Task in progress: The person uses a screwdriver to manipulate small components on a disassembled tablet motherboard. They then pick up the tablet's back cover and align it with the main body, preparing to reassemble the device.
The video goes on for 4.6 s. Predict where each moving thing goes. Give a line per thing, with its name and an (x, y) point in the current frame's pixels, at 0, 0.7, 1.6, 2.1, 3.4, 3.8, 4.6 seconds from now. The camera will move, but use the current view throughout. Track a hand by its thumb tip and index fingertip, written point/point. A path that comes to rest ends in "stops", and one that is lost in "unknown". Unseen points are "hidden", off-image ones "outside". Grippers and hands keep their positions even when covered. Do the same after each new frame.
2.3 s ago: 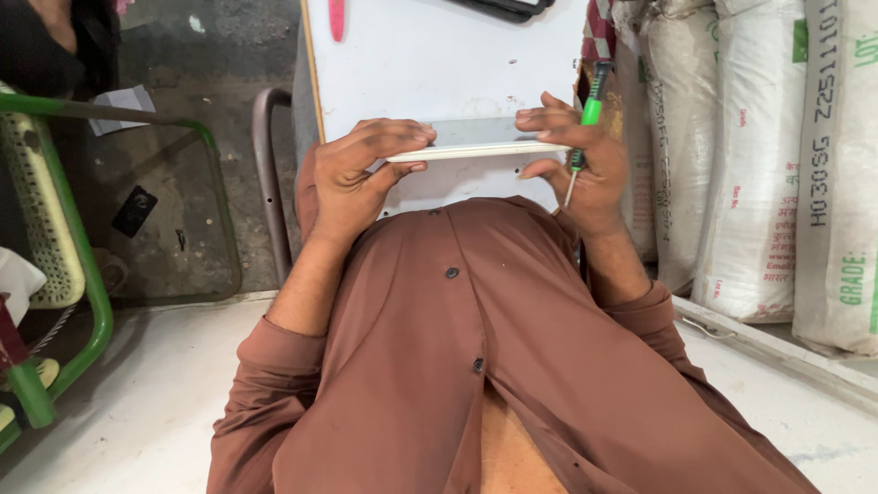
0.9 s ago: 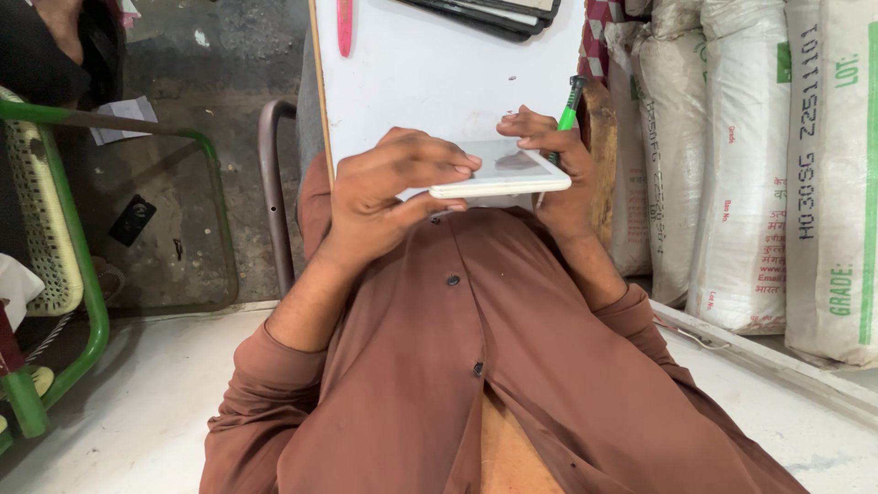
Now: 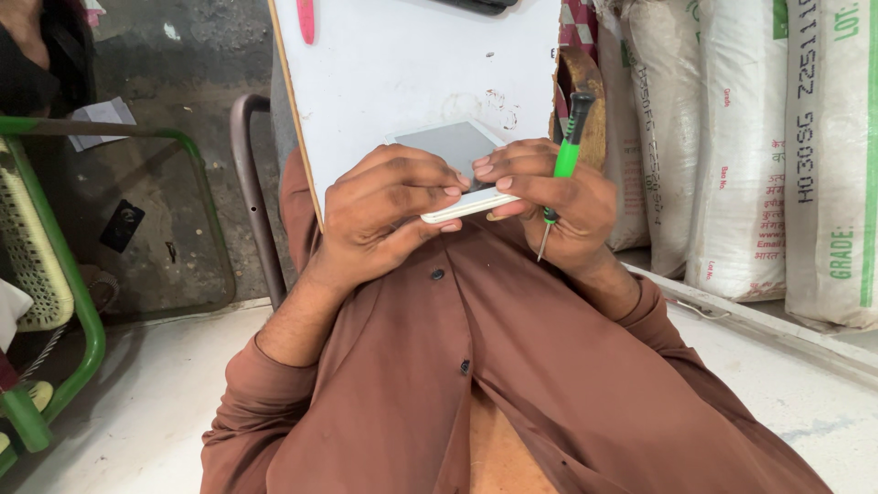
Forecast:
white tablet: (450, 165) (464, 165) (443, 163) (479, 175) (464, 160) (470, 167) (462, 162)
green and black screwdriver: (564, 167) (566, 162) (570, 170) (581, 147) (546, 144) (567, 146) (568, 162)
left hand: (459, 218)/(452, 198) (465, 216)/(454, 204) (490, 232)/(476, 222) (466, 201)/(464, 170) (458, 177)/(455, 165) (452, 183)/(451, 171) (461, 185)/(453, 188)
right hand: (490, 204)/(507, 182) (486, 214)/(502, 182) (495, 215)/(508, 186) (536, 191)/(532, 168) (490, 184)/(495, 162) (493, 207)/(512, 171) (486, 208)/(510, 190)

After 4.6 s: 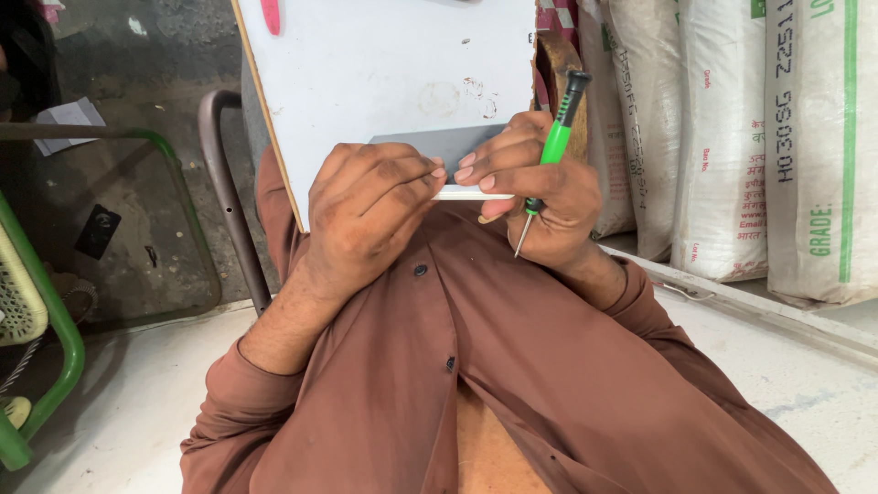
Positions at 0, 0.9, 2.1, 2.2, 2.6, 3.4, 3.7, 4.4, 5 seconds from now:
white tablet: (442, 158) (442, 162) (445, 139) (460, 154) (466, 126) (465, 147) (459, 120) (436, 107) (423, 112)
green and black screwdriver: (551, 155) (553, 156) (551, 170) (578, 165) (592, 99) (595, 105) (580, 97) (555, 106) (529, 85)
left hand: (442, 182)/(433, 186) (421, 186)/(414, 171) (455, 208)/(444, 184) (452, 201)/(433, 163) (384, 147)/(373, 122) (390, 170)/(381, 147) (393, 170)/(376, 128) (362, 133)/(354, 107) (355, 131)/(346, 125)
right hand: (469, 206)/(492, 186) (464, 213)/(484, 183) (461, 197)/(477, 171) (486, 194)/(506, 165) (575, 121)/(574, 108) (538, 148)/(544, 122) (563, 119)/(561, 101) (516, 116)/(518, 97) (485, 100)/(491, 76)

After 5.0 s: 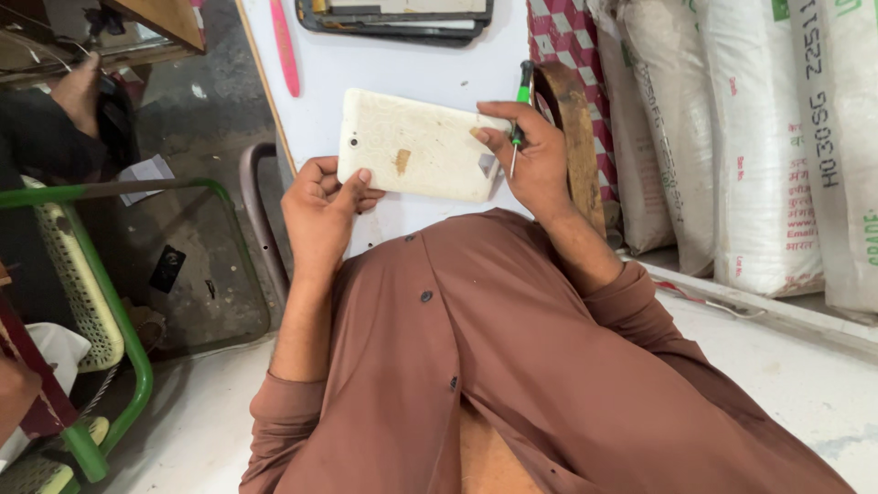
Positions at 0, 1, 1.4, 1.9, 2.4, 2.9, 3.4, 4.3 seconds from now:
white tablet: (424, 147) (414, 164) (416, 160) (418, 167) stops
green and black screwdriver: (520, 113) (484, 132) (486, 123) outside outside outside outside (529, 21)
silver display panel with black scribble: (398, 5) (398, 5) (398, 5) (398, 5) outside (418, 59) (428, 140) (477, 109)
display panel with yellow film: hidden hidden hidden hidden hidden outside outside (419, 61)
left hand: (363, 170)/(355, 165) (371, 193)/(328, 201) (374, 194)/(329, 202) (357, 120)/(324, 89) (401, 39)/outside (411, 121)/outside (432, 191)/(418, 91) (407, 178)/(342, 104)
right hand: (479, 130)/(483, 108) (450, 161)/(443, 143) (453, 148)/(449, 132) outside outside outside (444, 62)/outside (467, 144)/(489, 9)

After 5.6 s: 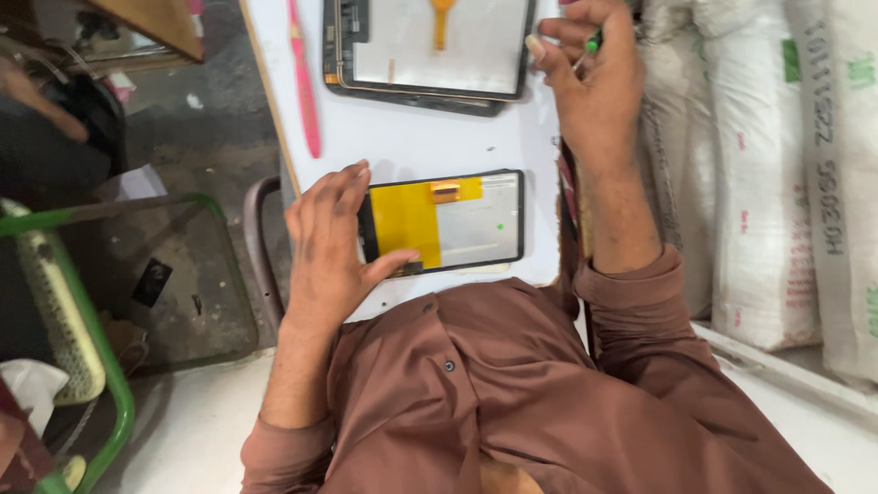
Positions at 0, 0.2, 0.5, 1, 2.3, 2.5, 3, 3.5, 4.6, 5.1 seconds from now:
green and black screwdriver: (593, 44) (585, 44) (616, 54) (576, 179) (603, 39) (633, 110) (595, 154) hidden (563, 22) (590, 29)
display panel with yellow film: (439, 222) (444, 228) (442, 228) (400, 190) stops
gray display panel with orange ribbon cable: (434, 38) (442, 46) (470, 63) (464, 223) (442, 235) (431, 234) (447, 221) stops
black-framed touchscreen glass: (418, 100) (418, 100) (418, 100) (418, 100) (448, 77) (468, 140) (454, 223) (450, 233) (438, 201) (438, 201)
rusty white-framed tablet panel: hidden hidden hidden (418, 55) (418, 55) (418, 55) (418, 55) (428, 59) (430, 45) (432, 41)
left hand: (417, 254)/(363, 171) (390, 217)/(353, 168) (376, 211)/(351, 179) (435, 285)/(395, 181) (372, 210)/(338, 163) (411, 252)/(338, 160) (421, 274)/(367, 173) (427, 287)/(373, 176) (393, 131)/(315, 55) (389, 92)/(320, 25)
right hand: (538, 45)/(571, 17) (521, 37)/(562, 8) (568, 67)/(598, 60) (533, 208)/(552, 202) (500, 162)/(549, 52) (525, 232)/(574, 122) (530, 271)/(544, 168) (475, 114)/(514, 2) (474, 129)/(526, 18) (475, 130)/(530, 30)

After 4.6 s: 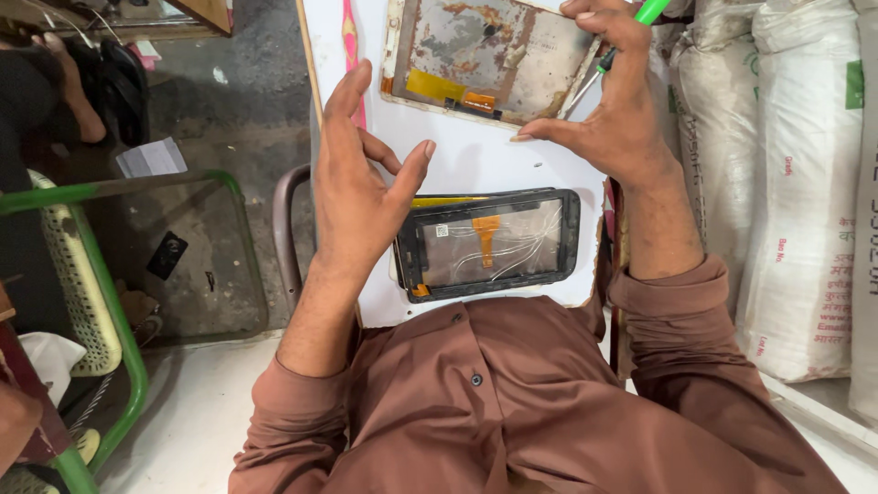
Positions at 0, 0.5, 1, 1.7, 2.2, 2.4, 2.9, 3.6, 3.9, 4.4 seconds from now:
green and black screwdriver: (628, 38) (658, 50) (693, 33) (635, 199) (641, 198) (643, 201) (630, 207) (605, 209) (663, 193) (705, 130)
rusty white-framed tablet panel: (487, 58) (493, 57) (511, 109) (492, 270) (490, 254) (491, 248) (489, 239) (482, 237) (488, 254) (487, 260)
left hand: (433, 141)/(361, 58) (435, 101)/(371, 26) (429, 135)/(415, 115) (413, 242)/(402, 244) (422, 223)/(402, 231) (429, 218)/(401, 220) (431, 206)/(398, 204) (419, 225)/(393, 195) (402, 209)/(383, 187) (381, 158)/(342, 119)
right hand: (515, 141)/(590, 32) (516, 143)/(594, 47) (563, 103)/(636, 33) (557, 233)/(591, 203) (548, 229)/(587, 206) (548, 227)/(588, 209) (546, 215)/(574, 203) (543, 218)/(555, 205) (615, 197)/(616, 181) (657, 137)/(654, 126)

